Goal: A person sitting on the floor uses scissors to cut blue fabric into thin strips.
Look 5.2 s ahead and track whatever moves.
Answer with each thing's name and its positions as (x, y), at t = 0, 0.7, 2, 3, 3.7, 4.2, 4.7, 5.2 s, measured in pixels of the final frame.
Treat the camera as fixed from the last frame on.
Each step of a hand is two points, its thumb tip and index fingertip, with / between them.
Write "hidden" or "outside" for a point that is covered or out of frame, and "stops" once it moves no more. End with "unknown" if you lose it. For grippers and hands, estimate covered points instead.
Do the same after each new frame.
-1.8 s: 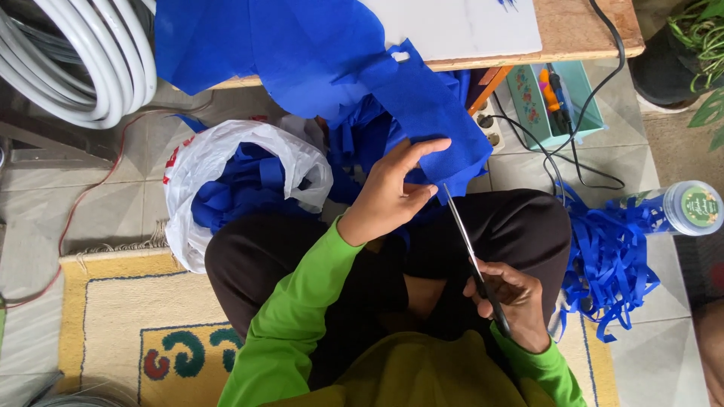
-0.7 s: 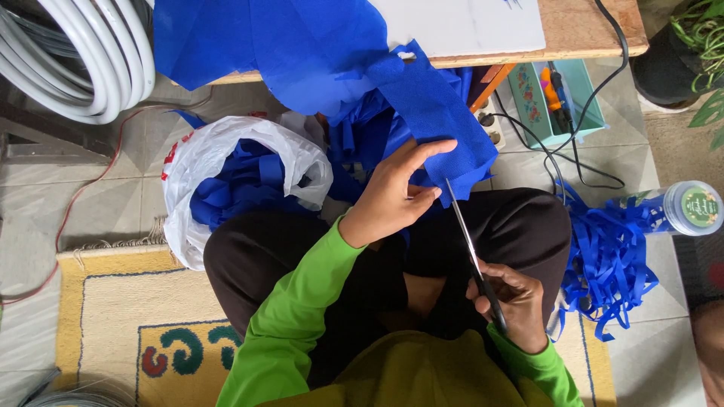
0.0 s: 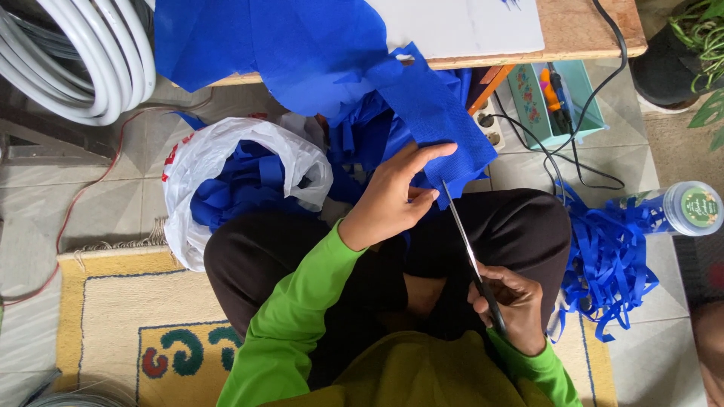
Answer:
rectangular blue fabric piece: (436, 119) (448, 133) (457, 131) (472, 143) (482, 140) (495, 146) (474, 152) (497, 169)
left hand: (432, 189)/(456, 147) (438, 203)/(465, 159) (443, 206)/(469, 162) (450, 207)/(471, 160) (456, 209)/(474, 151) (463, 220)/(476, 150) (448, 184)/(455, 145) (464, 204)/(474, 154)

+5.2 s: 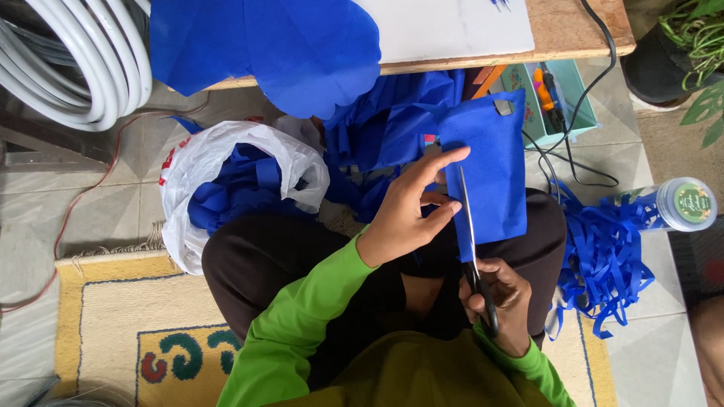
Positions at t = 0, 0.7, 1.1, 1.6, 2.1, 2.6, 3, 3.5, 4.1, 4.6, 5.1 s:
black-handled scissors: (475, 258) (478, 256) (475, 256) (468, 257) (473, 258) (475, 257) (477, 257) (479, 257) (476, 255) (476, 258) (502, 261)
rectangular blue fabric piece: (489, 167) (497, 184) (497, 186) (445, 197) (468, 189) (482, 197) (485, 199) (487, 206) hidden hidden hidden
thin blue fabric strip: hidden hidden hidden hidden hidden hidden hidden hidden (460, 185) (461, 203) (439, 217)
left hand: (457, 203)/(466, 153) (466, 220)/(471, 149) (466, 213)/(470, 150) (450, 191)/(454, 144) (460, 201)/(459, 144) (467, 213)/(470, 152) (470, 218)/(473, 151) (472, 223)/(470, 146) (463, 197)/(437, 156) (467, 200)/(455, 172) (459, 194)/(460, 176)
right hand: (474, 303)/(472, 269) (478, 300)/(476, 269) (469, 300)/(473, 266) (470, 304)/(468, 268) (474, 307)/(469, 269) (477, 304)/(472, 266) (474, 302)/(475, 267) (476, 301)/(477, 265) (467, 298)/(473, 262) (466, 299)/(471, 265) (503, 308)/(497, 265)

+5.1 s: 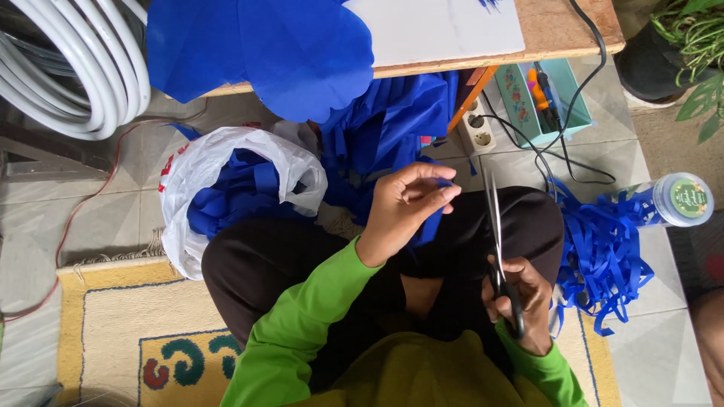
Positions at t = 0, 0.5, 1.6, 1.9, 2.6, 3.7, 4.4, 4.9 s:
black-handled scissors: (499, 260) (492, 265) (496, 264) (489, 264) (490, 263) (538, 257) stops
thin blue fabric strip: (434, 217) (448, 200) (451, 192) (444, 192) (443, 190) (432, 201) (484, 279) (505, 229)
left hand: (454, 194)/(455, 176) (451, 193)/(451, 202) (447, 192)/(447, 197) (446, 198)/(445, 173) (447, 201)/(442, 168) (442, 181)/(441, 176) (494, 246)/(505, 211) (495, 237)/(497, 193)
right hand: (501, 307)/(495, 264) (494, 316)/(492, 269) (486, 303)/(496, 260) (480, 300)/(492, 263) (481, 298)/(494, 260) (524, 283)/(541, 265) (508, 259)/(492, 265) (506, 258)/(490, 268)

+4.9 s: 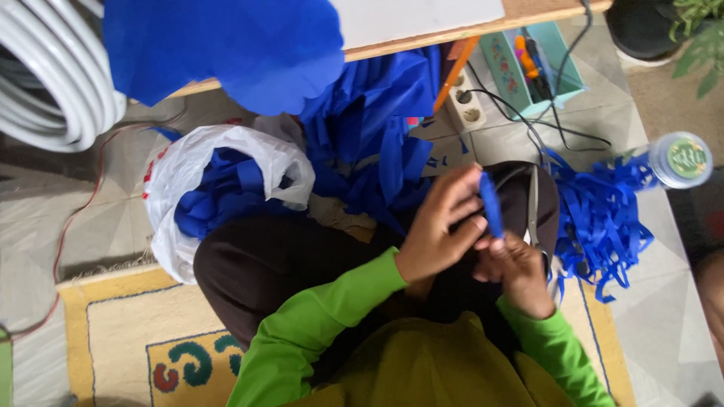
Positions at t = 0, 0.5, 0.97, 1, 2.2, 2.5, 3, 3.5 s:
rectangular blue fabric piece: (391, 161) (391, 161) (388, 160) (388, 160) (239, 122) (191, 155) hidden hidden
thin blue fabric strip: (492, 209) (627, 232) hidden hidden hidden hidden hidden hidden
bunch of blue fabric scraps: (360, 190) (360, 190) (360, 190) (360, 190) (351, 194) (384, 194) (441, 177) (425, 168)
left hand: (481, 219)/(480, 174) (389, 174)/(380, 152) (388, 193)/(371, 173) (389, 191)/(371, 174) (239, 171)/(242, 155) (195, 199)/(196, 183) (196, 230)/(209, 226) (195, 202)/(184, 198)
right hand: (496, 238)/(481, 249) (620, 223)/(625, 221) (579, 211)/(598, 194) (575, 212)/(593, 194) (367, 216)/(361, 202) (401, 210)/(391, 192) (464, 176)/(466, 164) (476, 158)/(447, 138)

